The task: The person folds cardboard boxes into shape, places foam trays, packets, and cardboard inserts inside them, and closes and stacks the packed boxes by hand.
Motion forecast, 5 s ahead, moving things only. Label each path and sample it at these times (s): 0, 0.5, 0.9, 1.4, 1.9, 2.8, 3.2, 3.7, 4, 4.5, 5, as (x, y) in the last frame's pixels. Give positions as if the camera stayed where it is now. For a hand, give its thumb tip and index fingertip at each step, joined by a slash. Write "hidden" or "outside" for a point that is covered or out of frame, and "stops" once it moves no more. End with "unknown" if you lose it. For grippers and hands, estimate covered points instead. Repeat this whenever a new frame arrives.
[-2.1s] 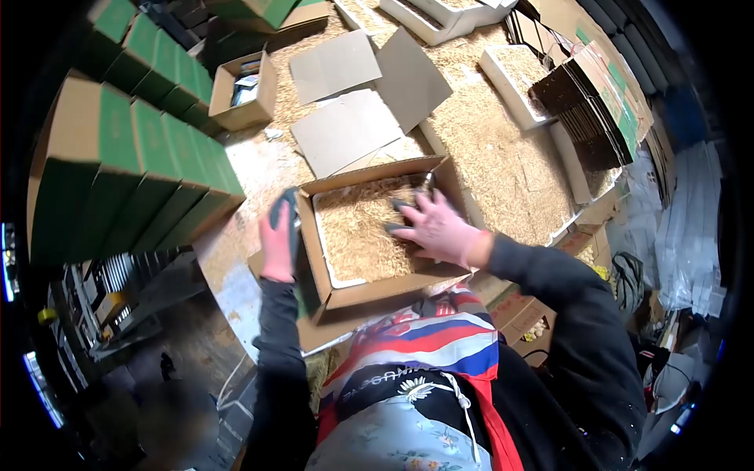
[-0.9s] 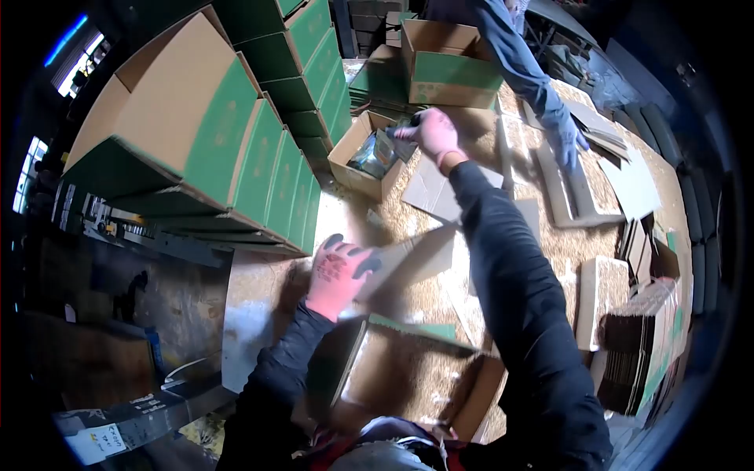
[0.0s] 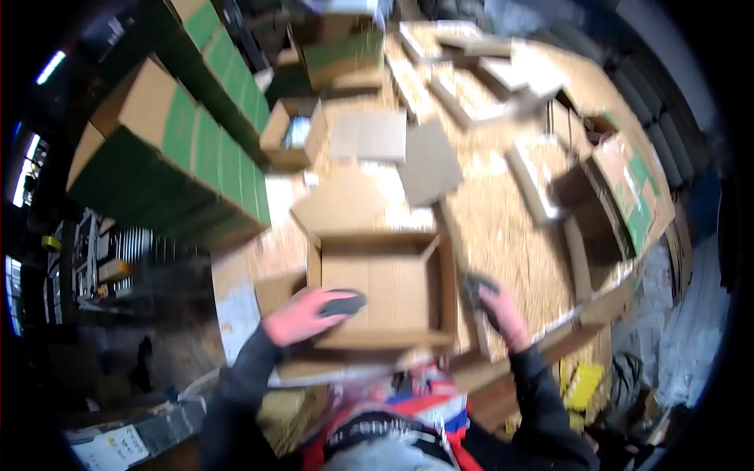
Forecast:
green and brown cardboard box: (379, 288) (352, 226) (124, 40) (108, 118) stops
green and brown cardboard box: (283, 300) (283, 300) (283, 300) (334, 313) (292, 303) (371, 272) (361, 291) (359, 293) (358, 294) (356, 296) (416, 294)
white foam tray of husks: (524, 288) (524, 288) (524, 288) (524, 288) (524, 288) (524, 288) (524, 288) (524, 288) (516, 298) (502, 313) (379, 265)
flat cardboard insert: (375, 292) (319, 240) hidden hidden hidden hidden hidden hidden hidden hidden hidden
left hand: (336, 322)/(343, 298) (256, 270)/(242, 248) (98, 198)/(91, 195) (256, 335)/(242, 326) (220, 343)/(221, 330) (376, 287)/(392, 266) (305, 297)/(278, 257) unknown
right hand: (476, 289)/(470, 276) (404, 236)/(411, 209) (154, 30)/(162, 28) (330, 300)/(329, 268) (357, 327)/(344, 311) (416, 341)/(414, 283) (406, 289)/(412, 256) unknown

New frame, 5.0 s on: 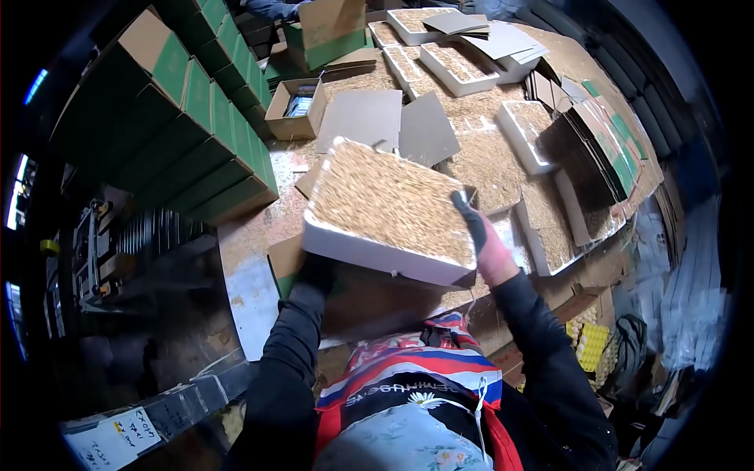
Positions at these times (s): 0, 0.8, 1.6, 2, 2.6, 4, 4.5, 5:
green and brown cardboard box: (383, 288) (383, 288) (383, 288) (383, 288) (430, 226) (99, 66) stops
green and brown cardboard box: (353, 294) (353, 294) (353, 294) (353, 294) (353, 294) (353, 294) (316, 247) (362, 241)
white foam tray of husks: (391, 210) (416, 240) (416, 240) (416, 240) hidden hidden hidden hidden
flat cardboard insert: (309, 183) (339, 164) (314, 166) (247, 194) (427, 226) hidden hidden hidden
small printed packet: hidden hidden (301, 101) (343, 157) hidden hidden hidden hidden
left hand: (341, 206)/(347, 199) (342, 176)/(327, 164) (301, 177)/(293, 171) (226, 225)/(217, 224) (410, 261)/(413, 246) (201, 261)/(191, 258) (241, 275)/(230, 253) (305, 231)/(301, 216)
right hand: (459, 203)/(442, 206) (384, 124)/(384, 106) (303, 100)/(303, 96) (362, 146)/(351, 128) (507, 224)/(498, 220) (317, 185)/(316, 151) (386, 268)/(372, 229) (417, 263)/(401, 251)

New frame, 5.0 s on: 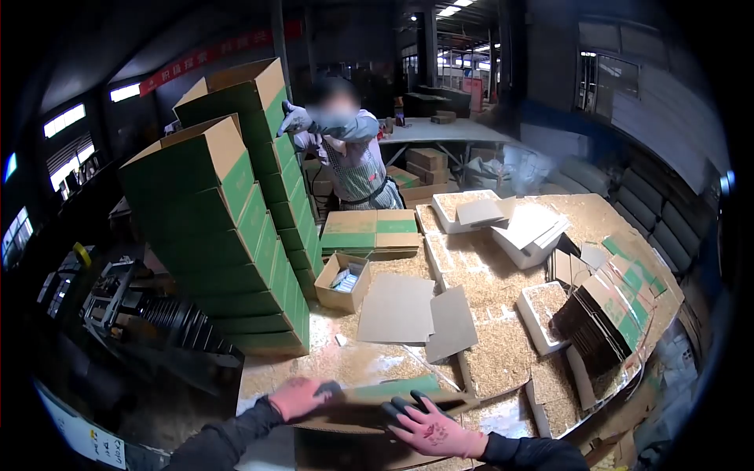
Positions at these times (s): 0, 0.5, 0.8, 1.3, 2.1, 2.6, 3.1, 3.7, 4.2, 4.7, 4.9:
green and brown cardboard box: (371, 410) (390, 398) (393, 389) (379, 419) (372, 418) (413, 412) (413, 412) (413, 412) (413, 412) (409, 416) (403, 409)
white foam tray of husks: (497, 363) (497, 363) (497, 363) (497, 363) (495, 374) (408, 392) (409, 412) (409, 412) hidden hidden hidden
flat cardboard insert: (451, 324) (451, 324) (451, 324) (451, 324) (451, 324) (451, 324) (451, 324) (467, 313) (422, 398) (404, 420) (395, 418)
left hand: (327, 392)/(327, 379) (402, 407)/(419, 391) (367, 326)/(360, 308) (318, 434)/(316, 415) (327, 402)/(318, 386) (349, 376)/(354, 371) (356, 339)/(352, 332) (341, 267)/(340, 258) (329, 371)/(323, 352) (378, 416)/(365, 401) (373, 408)/(361, 395)
right hand: (412, 433)/(401, 423) (438, 429)/(427, 403) (426, 404)/(445, 382) (427, 405)/(435, 396) (527, 386)/(523, 384) (451, 393)/(446, 388) (471, 338)/(479, 326) (484, 313)/(486, 312) (446, 428)/(441, 426) (443, 421)/(459, 400) (441, 410)/(457, 389)

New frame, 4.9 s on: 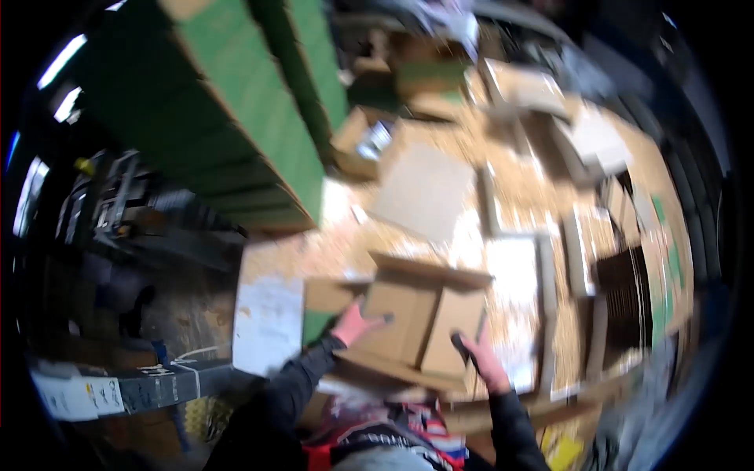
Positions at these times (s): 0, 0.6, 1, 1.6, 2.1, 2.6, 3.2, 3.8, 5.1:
green and brown cardboard box: (418, 324) hidden outside stops
green and brown cardboard box: (330, 312) (330, 312) (330, 312) (354, 350) (321, 387) (432, 346) (474, 323) (431, 339) (407, 316)
white foam tray of husks: (518, 203) (518, 203) (518, 203) (518, 203) (518, 203) (518, 203) (518, 203) (518, 203) (520, 182)
left hand: (384, 317)/(374, 295) (102, 83)/(98, 73) (90, 113)/(87, 108) (328, 366)/(309, 349) (331, 346)/(331, 332) (396, 301)/(416, 278) (465, 242)/(471, 225) (331, 329)/(333, 314) (352, 309)/(340, 284)

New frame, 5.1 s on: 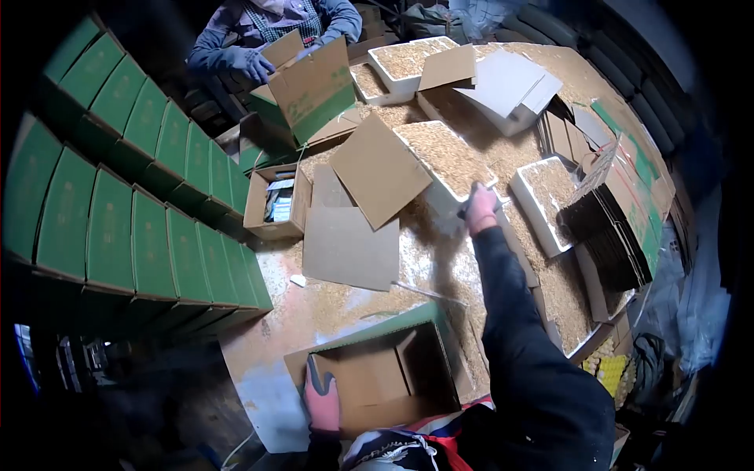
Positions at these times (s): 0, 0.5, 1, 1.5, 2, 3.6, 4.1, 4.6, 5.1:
green and brown cardboard box: (383, 374) (399, 420) (429, 363) (436, 361) (436, 361) hidden hidden hidden hidden
green and brown cardboard box: (297, 367) (297, 367) (297, 367) (297, 367) (297, 367) (297, 367) (297, 367) (370, 387) (472, 386)
white foam tray of husks: (448, 165) (367, 321) (419, 359) (419, 359) (419, 359) hidden hidden hidden hidden
flat cardboard insert: (379, 168) (379, 168) (379, 168) (379, 168) (435, 163) hidden hidden hidden hidden
small printed packet: hidden hidden hidden (277, 200) (334, 279) hidden hidden hidden hidden
left hand: (333, 382)/(311, 363) (358, 336)/(347, 322) (361, 357)/(349, 337) (283, 209)/(270, 194) (310, 294)/(301, 274) unknown
right hand: (473, 184)/(472, 186) (445, 368)/(443, 343) (468, 356)/(469, 342) (394, 266)/(392, 242) (482, 231)/(482, 217) unknown

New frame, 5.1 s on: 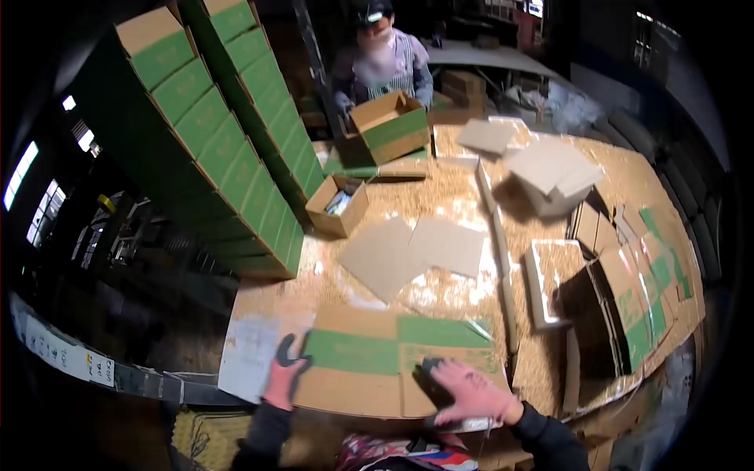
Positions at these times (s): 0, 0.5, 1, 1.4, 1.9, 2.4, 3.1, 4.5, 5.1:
green and brown cardboard box: (398, 363) (412, 355) (434, 350) (421, 348) (395, 372) (392, 366) (430, 368) stops
white foam tray of husks: (540, 377) (540, 377) (540, 377) (540, 377) (540, 377) (529, 407) (432, 342) (424, 372) (424, 372)
flat cardboard insert: hidden hidden hidden (449, 306) (449, 306) (449, 306) (449, 306) (400, 273) (305, 239)
left hand: (310, 361)/(301, 342) (367, 347)/(367, 334) (431, 354)/(452, 339) (397, 297)/(382, 257) (344, 354)/(341, 341) (357, 340)/(352, 319) (382, 336)/(382, 323) (400, 274)/(392, 256) (288, 280)/(282, 280)
right hand: (432, 416)/(432, 368) (453, 389)/(446, 375) (484, 394)/(476, 361) (461, 358)/(504, 329) (453, 386)/(468, 371) (547, 421)/(558, 420) (492, 385)/(492, 366) (396, 206)/(394, 195) (381, 180)/(374, 166)

